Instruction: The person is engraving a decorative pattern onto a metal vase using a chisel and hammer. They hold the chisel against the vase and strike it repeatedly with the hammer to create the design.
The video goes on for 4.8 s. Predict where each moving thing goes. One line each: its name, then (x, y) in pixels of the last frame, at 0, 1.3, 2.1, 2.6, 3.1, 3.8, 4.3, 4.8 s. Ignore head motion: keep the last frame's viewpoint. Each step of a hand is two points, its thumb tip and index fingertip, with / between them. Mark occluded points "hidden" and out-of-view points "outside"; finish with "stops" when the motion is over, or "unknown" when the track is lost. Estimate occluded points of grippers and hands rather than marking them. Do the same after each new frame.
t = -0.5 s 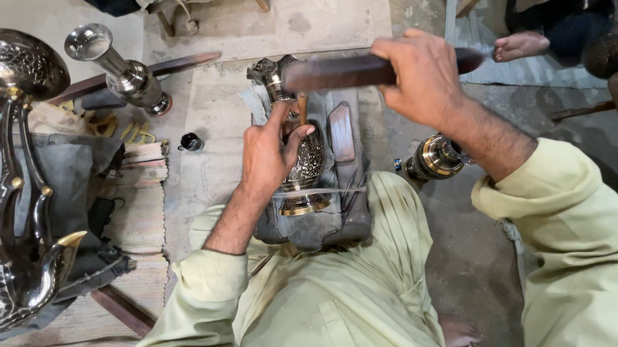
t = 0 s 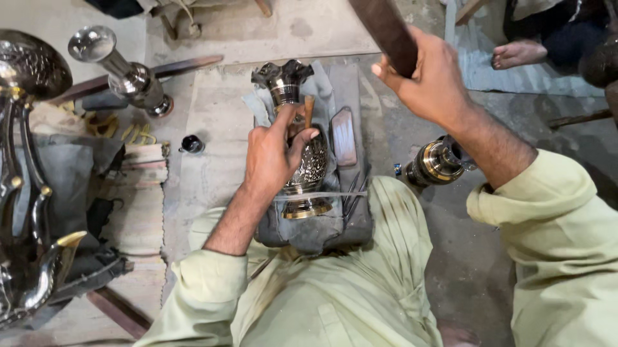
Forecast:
long dark wooden mallet stick: (396, 39) (378, 81) (381, 61) (377, 59) (368, 54) (380, 64) (366, 44) (370, 58)
small chisel with orange-brown handle: (308, 120) (289, 132) (293, 133) (292, 132) (292, 133) (290, 137) (292, 131) (293, 131)
left hand: (317, 128)/(301, 103) (303, 134)/(285, 117) (305, 136)/(288, 126) (305, 135)/(287, 120) (305, 137)/(288, 116) (306, 137)/(289, 119) (306, 140)/(288, 125) (306, 139)/(289, 120)
right hand: (381, 73)/(395, 62) (379, 92)/(375, 74) (375, 72)/(366, 57) (376, 73)/(370, 55) (369, 67)/(374, 46) (379, 70)/(370, 54) (366, 64)/(370, 46) (373, 67)/(372, 53)

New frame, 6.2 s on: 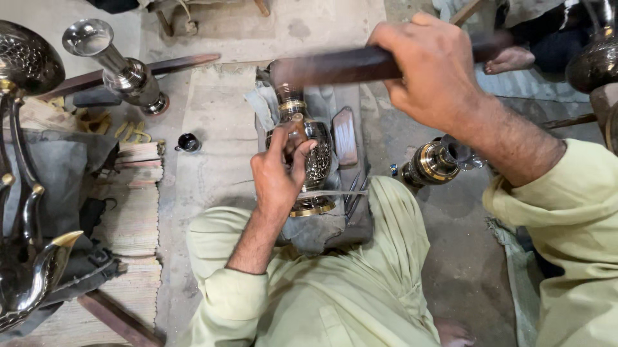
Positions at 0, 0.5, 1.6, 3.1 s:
long dark wooden mallet stick: (390, 62) (380, 54) (382, 54) (414, 79)
small chisel with orange-brown handle: (297, 132) (299, 133) (299, 131) (310, 129)
right hand: (391, 73)/(386, 50) (387, 75)/(382, 54) (397, 80)/(390, 54) (402, 91)/(391, 71)

